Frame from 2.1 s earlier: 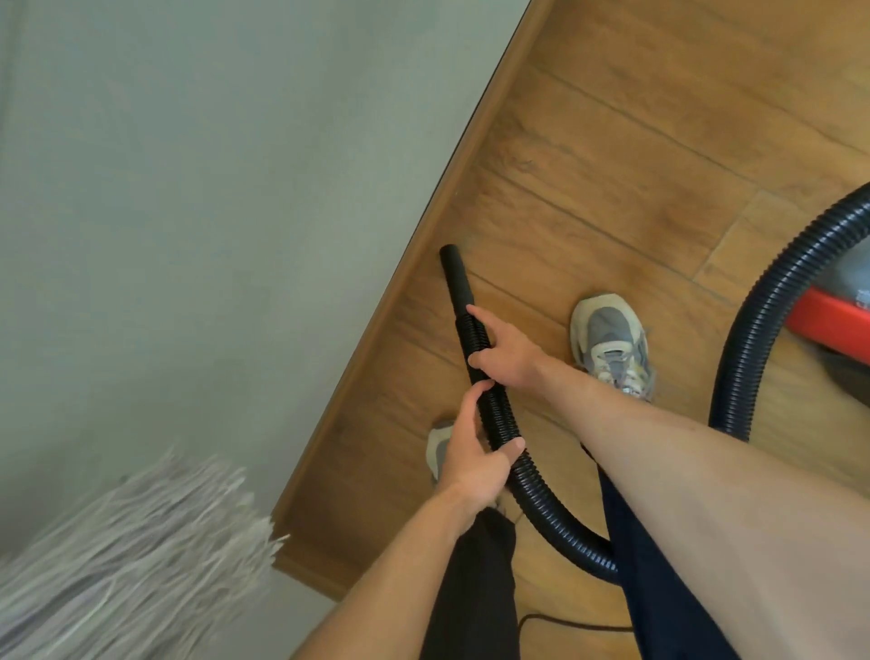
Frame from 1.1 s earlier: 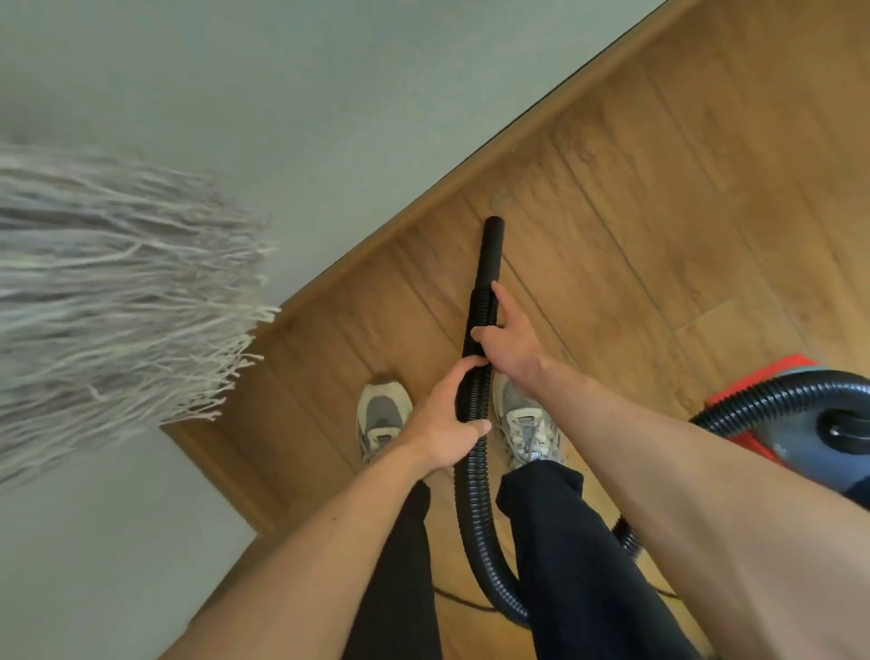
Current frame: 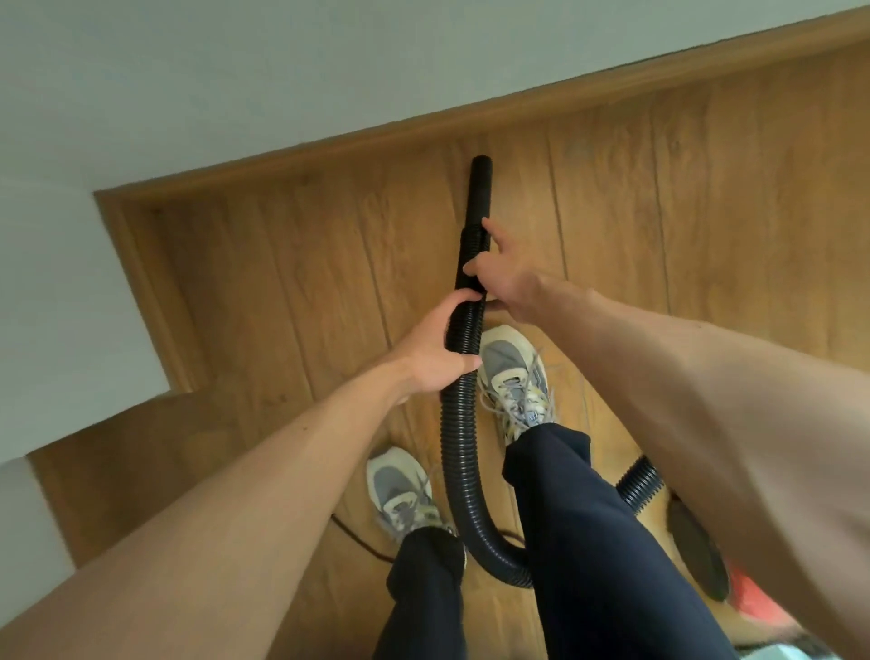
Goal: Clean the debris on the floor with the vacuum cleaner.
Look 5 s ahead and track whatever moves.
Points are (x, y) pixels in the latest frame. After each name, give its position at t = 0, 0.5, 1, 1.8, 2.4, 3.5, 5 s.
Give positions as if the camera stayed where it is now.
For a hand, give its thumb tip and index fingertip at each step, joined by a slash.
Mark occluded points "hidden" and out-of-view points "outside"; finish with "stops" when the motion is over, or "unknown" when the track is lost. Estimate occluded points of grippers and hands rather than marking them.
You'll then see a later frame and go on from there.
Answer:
black ribbed vacuum hose: (461, 367) (407, 368) (404, 371) (288, 382) (214, 365) (209, 457) outside
left hand: (479, 363)/(487, 295) (414, 362)/(403, 301) (409, 361)/(388, 300) (297, 389)/(255, 342) (210, 366)/(170, 318) (226, 469)/(161, 386) outside
right hand: (471, 271)/(483, 221) (383, 279)/(380, 230) (377, 280)/(370, 231) (253, 329)/(234, 284) (172, 305)/(155, 260) (165, 369)/(136, 279) outside/(223, 539)

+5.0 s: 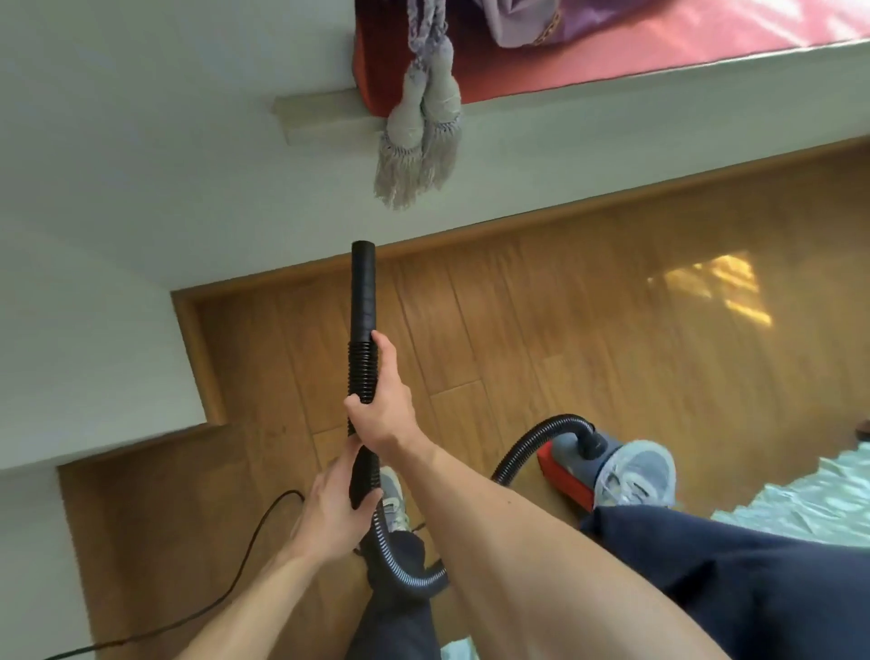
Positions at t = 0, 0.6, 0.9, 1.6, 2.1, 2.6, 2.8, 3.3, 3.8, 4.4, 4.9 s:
black ribbed vacuum hose: (364, 469) (517, 490) (615, 533) (680, 596) (646, 551) (590, 534) (567, 531) (540, 507) (533, 502) (526, 500) (518, 472)
left hand: (380, 489)/(366, 423) (512, 501)/(527, 449) (607, 552)/(625, 506) (666, 607)/(704, 601) (635, 558)/(672, 566) (590, 544)/(622, 562) (574, 543)/(602, 557) (556, 519)/(585, 535) (552, 515)/(578, 528) (545, 512)/(569, 528) (531, 483)/(554, 502)
right hand: (350, 398)/(377, 331) (537, 417)/(582, 384) (624, 469)/(669, 450) (689, 555)/(719, 545) (650, 546)/(681, 547) (613, 546)/(638, 549) (598, 544)/(615, 545) (616, 517)/(663, 525) (614, 511)/(657, 517) (572, 515)/(574, 527) (555, 493)/(571, 508)

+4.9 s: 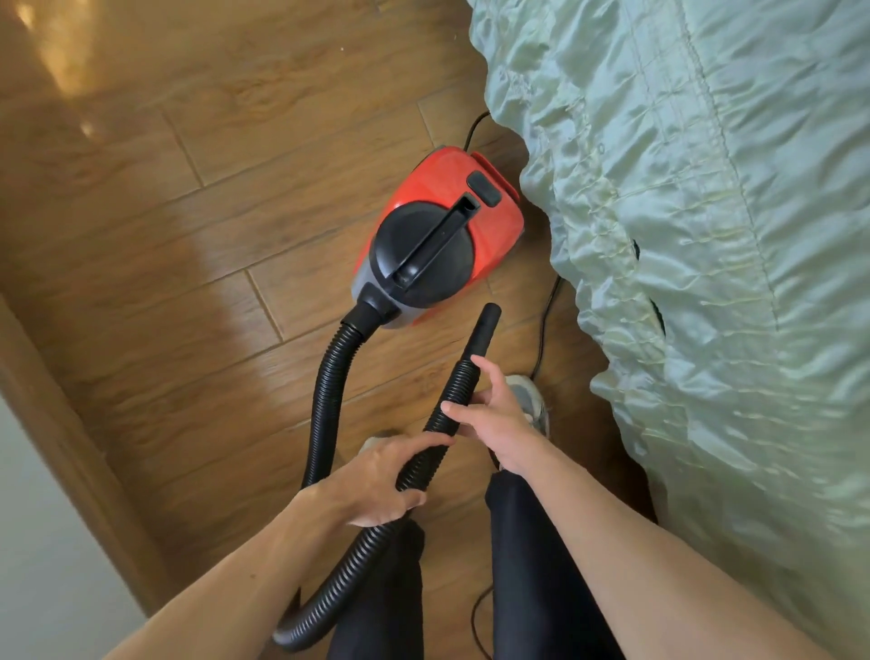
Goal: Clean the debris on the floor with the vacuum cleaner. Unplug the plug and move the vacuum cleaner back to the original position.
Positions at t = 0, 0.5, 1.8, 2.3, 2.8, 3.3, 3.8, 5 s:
black ribbed vacuum hose: (417, 469) (405, 475) (411, 534) hidden hidden hidden hidden hidden
left hand: (426, 494)/(454, 434) (416, 500)/(462, 447) (460, 469)/(462, 411) (520, 439)/(535, 323) unknown
right hand: (444, 412)/(467, 359) (444, 421)/(473, 374) (476, 449)/(496, 405) (591, 435)/(629, 350) unknown

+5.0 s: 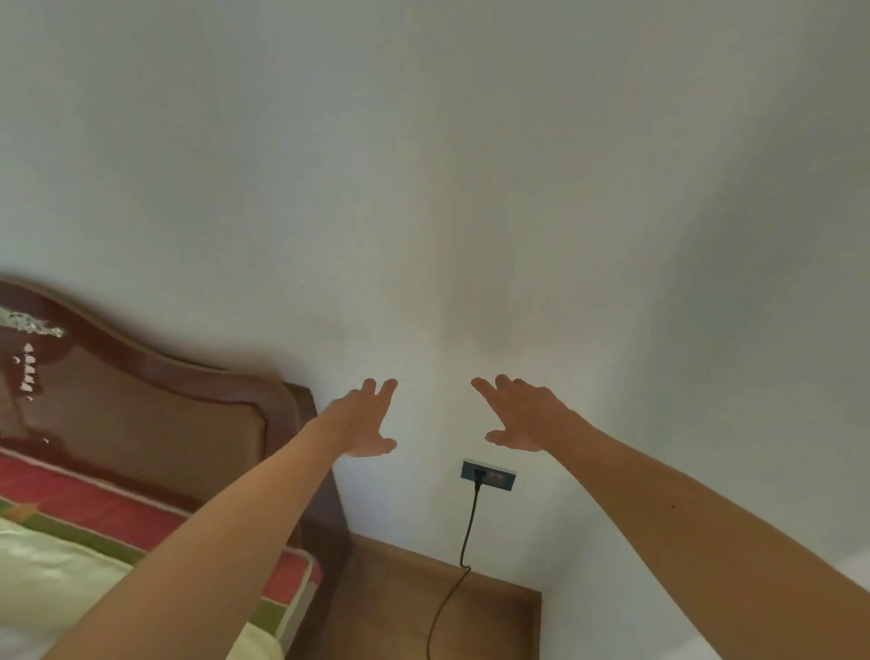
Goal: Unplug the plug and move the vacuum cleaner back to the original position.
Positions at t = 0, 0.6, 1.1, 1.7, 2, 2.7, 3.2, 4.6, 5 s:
black power cord with plug: (476, 493) (476, 493) (476, 493) (477, 491) (477, 489) (466, 544) (438, 537) outside outside
left hand: (395, 440)/(393, 378) (443, 514)/(442, 461) (450, 572)/(452, 525) (467, 560)/(466, 558) (466, 562)/(465, 562) (453, 632)/(452, 623) (435, 627)/(434, 617) outside outside
right hand: (487, 429)/(477, 378) (515, 488)/(515, 444) (485, 516)/(493, 481) (474, 483)/(484, 483) (475, 483)/(483, 482) (465, 540)/(472, 539) (436, 534)/(442, 532) outside outside

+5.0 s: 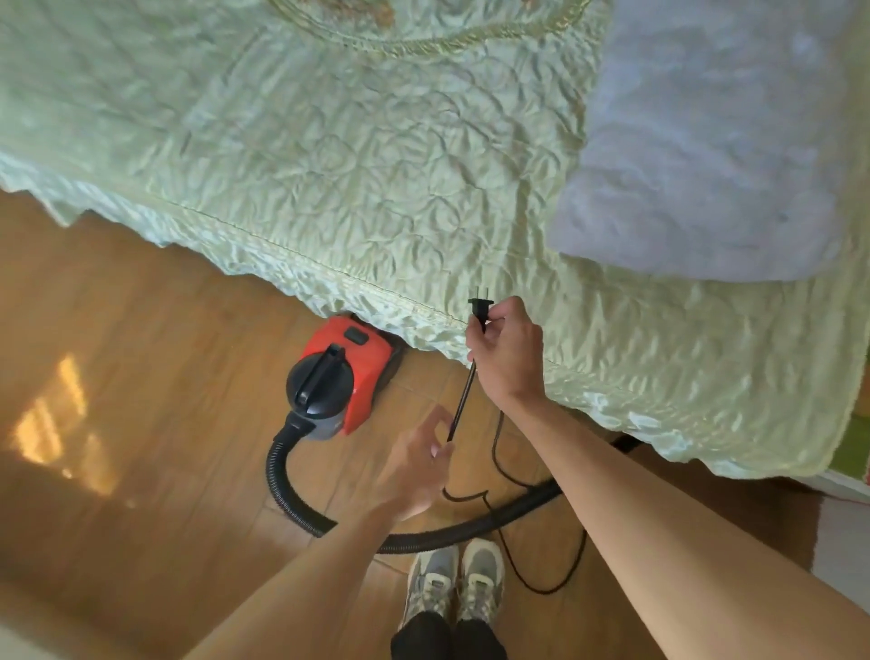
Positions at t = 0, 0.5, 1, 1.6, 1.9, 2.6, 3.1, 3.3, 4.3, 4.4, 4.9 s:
black power cord with plug: (480, 324) (420, 336) (379, 328) (248, 298) (185, 305) (173, 333) (194, 387) (192, 416) (255, 389) (260, 393) (282, 402)
left hand: (450, 437)/(458, 429) (391, 451)/(399, 437) (341, 431)/(350, 420) (256, 411)/(259, 400) (228, 412)/(231, 403) (265, 386)/(255, 379) (294, 410)/(286, 410) (303, 443)/(290, 442) (342, 352)/(336, 357) (342, 348)/(334, 353) (345, 337)/(341, 345)
right hand: (474, 318)/(488, 325) (415, 331)/(428, 336) (376, 326)/(386, 329) (256, 300)/(261, 299) (192, 308)/(193, 302) (179, 337)/(186, 329) (209, 387)/(212, 379) (204, 413)/(210, 405) (257, 394)/(254, 392) (263, 396)/(259, 394) (286, 401)/(282, 401)

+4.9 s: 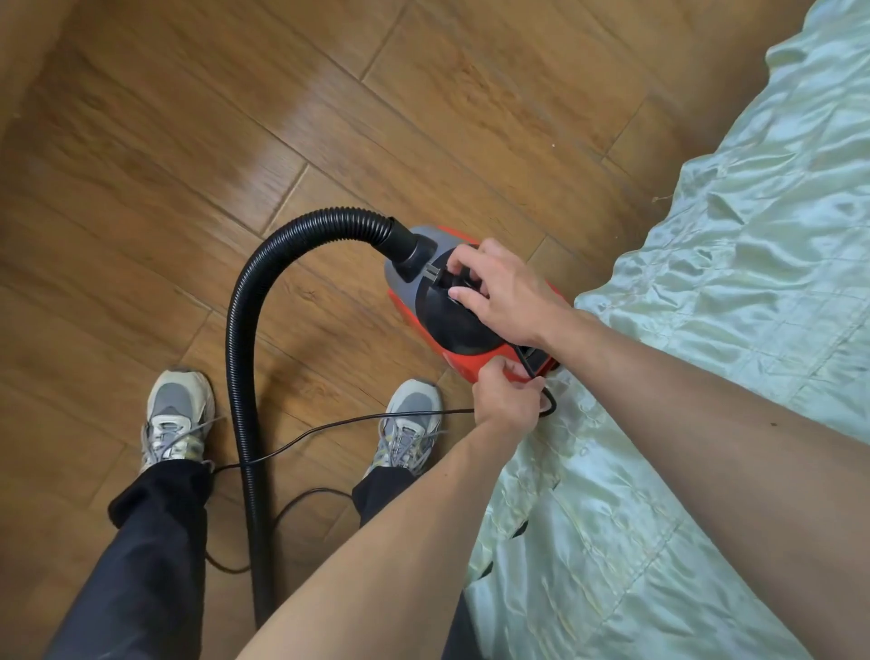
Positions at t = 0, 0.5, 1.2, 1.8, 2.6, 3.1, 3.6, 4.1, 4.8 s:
red canister vacuum cleaner: (462, 306) (462, 306) (478, 311) (470, 306) (505, 168) hidden hidden hidden hidden
black ribbed vacuum hose: (246, 422) (246, 422) (221, 394) (237, 386) (45, 192) hidden hidden hidden hidden
black power cord with plug: (451, 282) (437, 282) (443, 279) (442, 273) outside hidden hidden hidden hidden
left hand: (535, 384)/(523, 381) (422, 389)/(406, 391) (266, 371)/(219, 339) (257, 368)/(237, 356) (113, 120)/(96, 99) unknown
right hand: (453, 287)/(453, 274) (455, 295)/(447, 272) (459, 321)/(475, 285) (460, 309)/(469, 288) outside unknown

